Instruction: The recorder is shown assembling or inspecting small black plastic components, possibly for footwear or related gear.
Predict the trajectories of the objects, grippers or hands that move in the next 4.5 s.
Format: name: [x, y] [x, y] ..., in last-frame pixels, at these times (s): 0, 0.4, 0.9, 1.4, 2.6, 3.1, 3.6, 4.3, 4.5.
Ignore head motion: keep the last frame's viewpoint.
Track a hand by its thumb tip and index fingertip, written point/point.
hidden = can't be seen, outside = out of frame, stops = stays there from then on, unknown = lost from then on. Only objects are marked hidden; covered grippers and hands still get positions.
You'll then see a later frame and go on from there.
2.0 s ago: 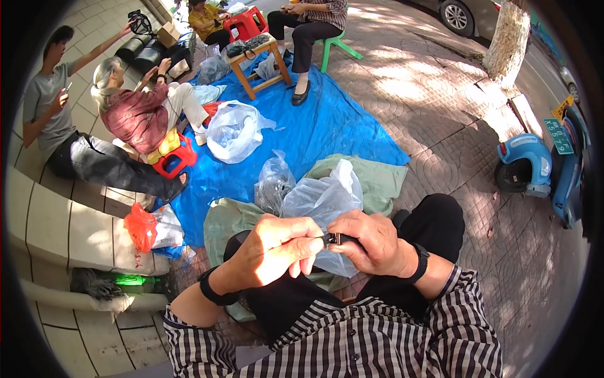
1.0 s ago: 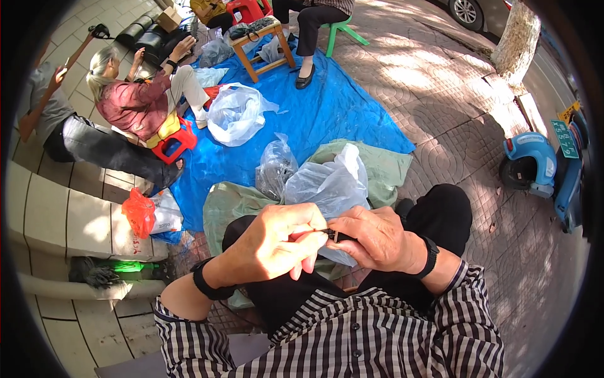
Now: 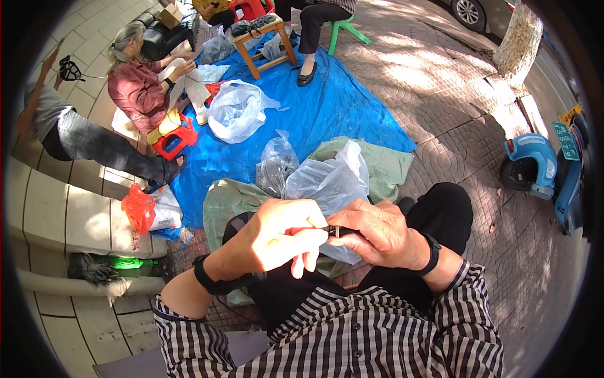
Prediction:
black strap with metal buckle: [335, 232] [334, 237] [331, 230] [334, 212] [336, 215] [336, 217] [332, 220] [339, 223] [339, 223]
left hand: [320, 235]/[319, 242] [319, 238]/[318, 247] [318, 230]/[315, 239] [327, 216]/[325, 223] [319, 212]/[322, 223] [324, 215]/[323, 223] [319, 221]/[317, 226] [319, 226]/[322, 230] [320, 229]/[323, 233]
right hand: [334, 244]/[334, 221] [334, 248]/[336, 227] [338, 237]/[331, 225] [337, 220]/[337, 214] [330, 225]/[336, 210] [335, 226]/[336, 209] [341, 237]/[340, 213] [335, 239]/[338, 219] [337, 239]/[339, 217]

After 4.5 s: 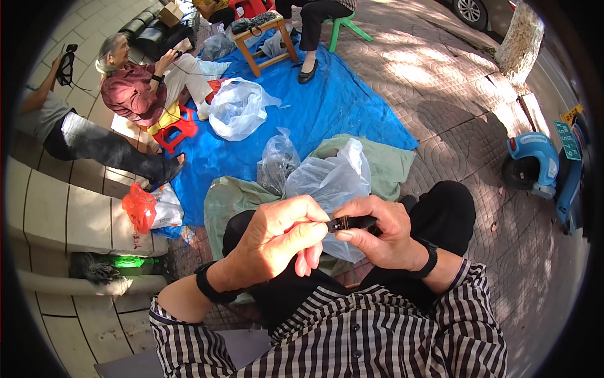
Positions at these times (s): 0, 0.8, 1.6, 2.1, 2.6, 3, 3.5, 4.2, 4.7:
left hand: [322, 229]/[325, 233] [325, 236]/[326, 235] [323, 226]/[318, 229] [323, 220]/[323, 228] [327, 228]/[325, 237] [328, 209]/[329, 222] [326, 214]/[325, 227] [322, 232]/[324, 239] [316, 236]/[325, 237]
right hand: [339, 238]/[341, 217] [343, 238]/[345, 220] [343, 233]/[339, 221] [336, 222]/[340, 215] [338, 228]/[341, 223] [346, 213]/[344, 211] [338, 231]/[338, 207] [336, 240]/[335, 217] [335, 245]/[337, 219]

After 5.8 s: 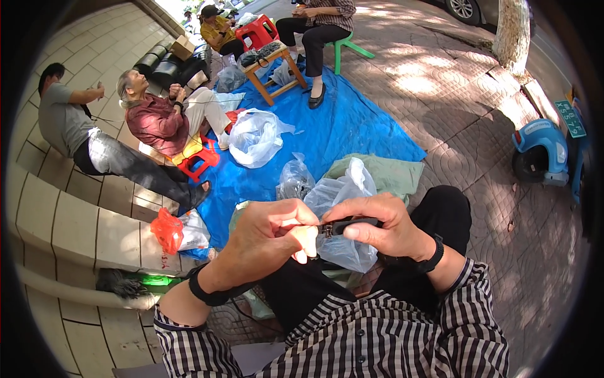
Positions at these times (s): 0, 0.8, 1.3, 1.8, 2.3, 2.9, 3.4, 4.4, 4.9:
black strap with metal buckle: [330, 229] [336, 219] [328, 201] [302, 221] [274, 244] [260, 251] [261, 252] [274, 257] [276, 255]
left hand: [311, 231]/[315, 234] [319, 222]/[322, 224] [304, 201]/[309, 206] [283, 224]/[290, 227] [249, 247]/[256, 254] [235, 259]/[243, 259] [239, 257]/[247, 262] [248, 258]/[253, 258] [260, 255]/[259, 260]
right hand: [342, 241]/[331, 218] [335, 234]/[334, 213] [330, 212]/[328, 190] [305, 233]/[300, 211] [281, 252]/[275, 230] [267, 260]/[261, 237] [271, 260]/[262, 238] [278, 263]/[278, 246] [274, 263]/[267, 245]

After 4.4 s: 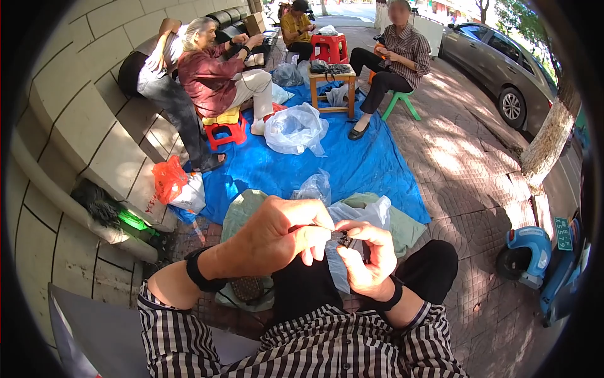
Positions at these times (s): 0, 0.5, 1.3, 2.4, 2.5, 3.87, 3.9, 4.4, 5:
black strap with metal buckle: [344, 240] [342, 240] [340, 245] [333, 258] [332, 258] [325, 250] [325, 250] [327, 242] [336, 224]
left hand: [325, 233]/[327, 234] [332, 235]/[325, 239] [327, 237]/[321, 252] [323, 255]/[319, 261] [324, 254]/[320, 260] [319, 245]/[317, 256] [318, 246]/[315, 256] [319, 245]/[319, 254] [325, 226]/[327, 230]
right hand: [337, 248]/[352, 233] [330, 248]/[340, 229] [332, 252]/[342, 239] [323, 267]/[335, 253] [322, 266]/[334, 252] [331, 252]/[333, 249] [330, 253]/[333, 250] [327, 247]/[330, 238] [333, 235]/[340, 225]

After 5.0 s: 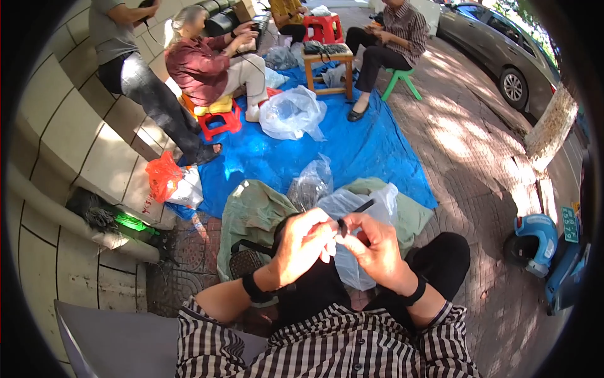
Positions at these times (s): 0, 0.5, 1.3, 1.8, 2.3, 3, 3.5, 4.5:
black strap with metal buckle: [343, 225] [362, 225] [358, 219] [361, 211] [361, 210] [359, 210] [358, 227] [262, 197]
left hand: [331, 229]/[333, 232] [358, 237]/[351, 231] [352, 230]/[356, 235] [358, 228]/[363, 226] [359, 223]/[359, 221] [356, 221]/[356, 220] [359, 238]/[359, 234] [260, 201]/[263, 209]
right hand: [341, 238]/[348, 226] [363, 232]/[358, 241] [360, 211]/[360, 219] [370, 212]/[366, 212] [372, 215]/[368, 220] [370, 215]/[368, 218] [365, 224]/[354, 221] [386, 211]/[381, 217]

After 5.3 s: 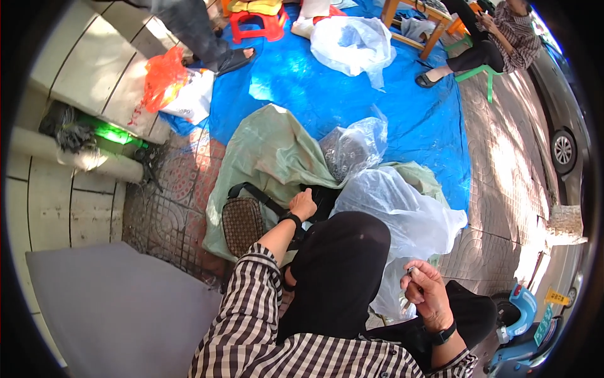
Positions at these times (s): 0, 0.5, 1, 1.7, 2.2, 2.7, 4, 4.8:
translucent white plastic bag: [401, 219] [404, 221] [400, 230] [400, 230] [374, 217] [349, 198] [447, 280] [447, 280]
bunch of black straps: hidden hidden hidden hidden hidden hidden [422, 238] [421, 274]
left hand: [308, 201]/[309, 191] [366, 182]/[372, 178] [375, 173]/[378, 174] [367, 314]/[371, 309] [380, 248]/[380, 244] [337, 222]/[333, 218] [411, 240]/[405, 244] [421, 277]/[416, 273]
right hand: [417, 268]/[409, 268] [425, 278]/[416, 276] [462, 255]/[454, 261] [497, 264]/[491, 263] [506, 270]/[500, 268] [504, 266]/[497, 267] [491, 256]/[483, 258] [424, 281]/[419, 282]

